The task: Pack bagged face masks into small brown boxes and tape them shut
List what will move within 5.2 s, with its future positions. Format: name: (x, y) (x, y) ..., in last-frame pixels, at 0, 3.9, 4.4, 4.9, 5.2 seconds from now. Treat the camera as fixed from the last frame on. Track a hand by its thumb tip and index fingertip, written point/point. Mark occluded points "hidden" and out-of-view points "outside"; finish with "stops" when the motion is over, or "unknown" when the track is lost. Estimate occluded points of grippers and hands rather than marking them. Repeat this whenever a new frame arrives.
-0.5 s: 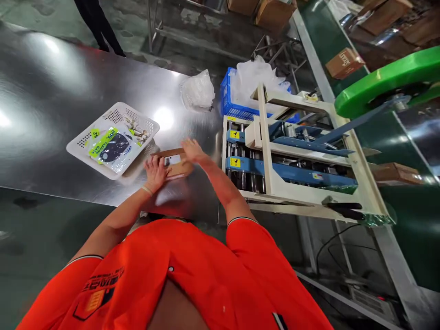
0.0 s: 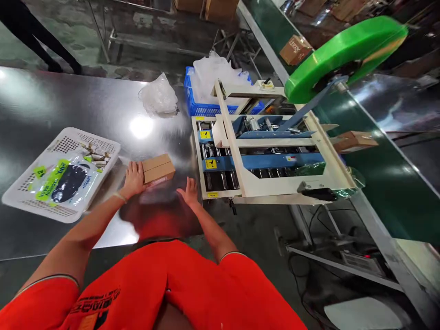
bunch of bagged face masks with green labels: (65, 182) hidden outside outside outside

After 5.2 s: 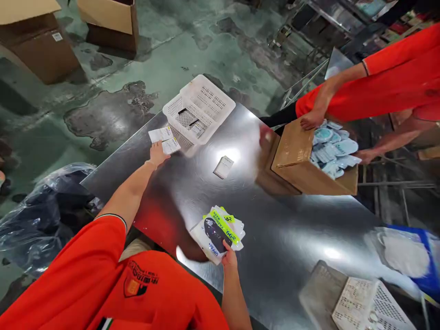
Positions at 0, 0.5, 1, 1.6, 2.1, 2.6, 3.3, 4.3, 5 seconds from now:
loose stack of white cards: (159, 135) (163, 133) (153, 147) (148, 166) stops
stack of white cards: (171, 146) (171, 146) (171, 146) (171, 146) (171, 146) (178, 158) (178, 157) (196, 162) (208, 200)
left hand: (167, 155)/(160, 144) (162, 144)/(154, 136) (156, 160)/(147, 151) (143, 174)/(143, 167) (142, 174)/(143, 167) (175, 170)/(169, 151) (175, 169)/(167, 152) (197, 175)/(193, 164) (234, 181)/(232, 170)

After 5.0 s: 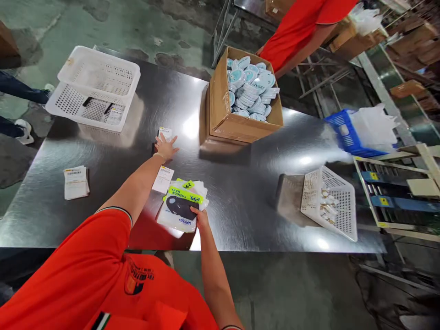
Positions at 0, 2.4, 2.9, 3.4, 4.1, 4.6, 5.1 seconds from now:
loose stack of white cards: (76, 182) (74, 184) (58, 189) (62, 187) (67, 185) stops
stack of white cards: (164, 137) (123, 168) stops
thin batch of white cards: hidden hidden hidden (109, 188) (109, 187) (109, 187) (98, 185)
left hand: (177, 149)/(173, 140) (80, 195)/(63, 193) (54, 194)/(50, 197) unknown

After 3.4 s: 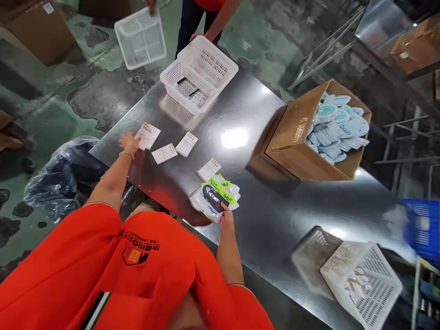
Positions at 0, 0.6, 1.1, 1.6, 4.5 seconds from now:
bunch of bagged face masks with green labels: (217, 197) (217, 197) (216, 197) (215, 197) outside
right hand: (219, 202)/(222, 199) (219, 202)/(223, 200) (220, 202)/(223, 200) (219, 202)/(222, 200) outside

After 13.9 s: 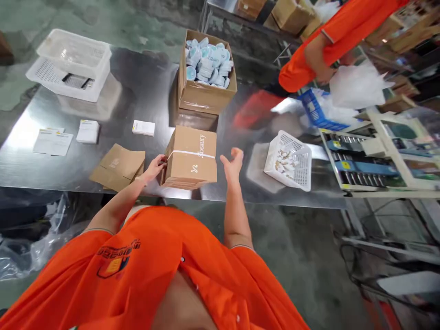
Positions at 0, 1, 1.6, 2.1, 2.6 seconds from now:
white plastic strap: (192, 154) (180, 155) (177, 155) (191, 143) (142, 1)
left hand: (168, 165)/(167, 161) (168, 162)/(166, 163) (169, 157)/(167, 155) (174, 134)/(170, 131) (128, 183)/(121, 182)
right hand: (218, 153)/(224, 146) (184, 152)/(183, 152) (183, 152)/(183, 151) (213, 156)/(222, 160) (143, 16)/(145, 38)

